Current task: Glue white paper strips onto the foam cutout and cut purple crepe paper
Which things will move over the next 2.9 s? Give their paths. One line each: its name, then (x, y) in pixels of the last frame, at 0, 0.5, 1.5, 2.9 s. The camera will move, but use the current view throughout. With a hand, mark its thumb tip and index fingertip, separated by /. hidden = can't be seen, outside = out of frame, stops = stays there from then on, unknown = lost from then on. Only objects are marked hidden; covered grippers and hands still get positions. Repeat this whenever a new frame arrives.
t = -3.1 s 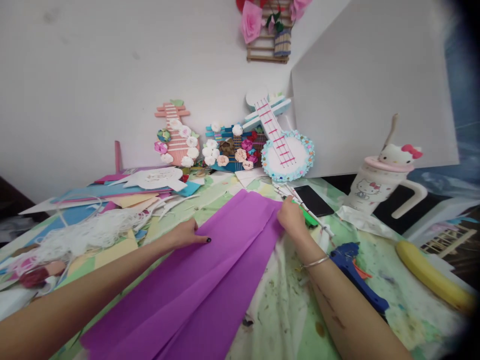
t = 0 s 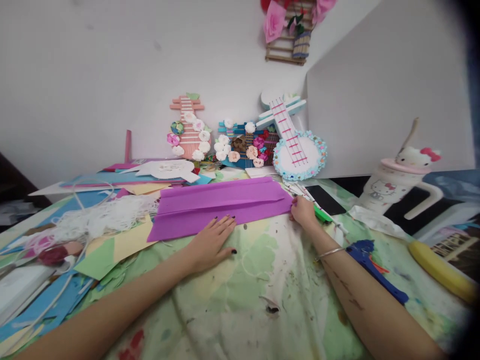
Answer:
left hand: (237, 249)/(239, 224) (242, 244)/(246, 223) (215, 255)/(217, 230) (189, 238)/(194, 235)
right hand: (296, 207)/(293, 203) (299, 206)/(297, 199) (266, 230)/(273, 219) (218, 227)/(215, 232)

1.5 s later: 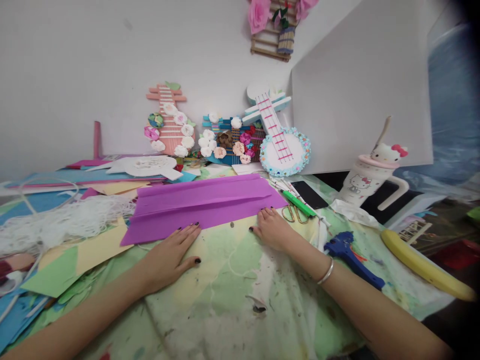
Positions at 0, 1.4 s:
left hand: (198, 256)/(201, 229) (169, 240)/(175, 236)
right hand: (252, 227)/(260, 215) (202, 226)/(199, 232)

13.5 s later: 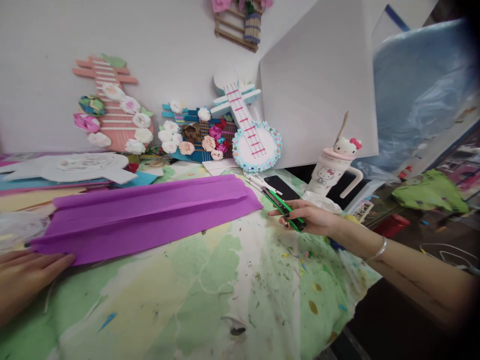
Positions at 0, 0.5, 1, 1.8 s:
purple crepe paper sheet: (154, 215) (170, 209) (181, 205) (188, 193)
green craft knife and gold scissors: (283, 210) (290, 200) (292, 209) (287, 211)
right hand: (288, 219)/(275, 209) (287, 199)/(296, 204) (289, 205)/(288, 206) (282, 211)/(282, 201)

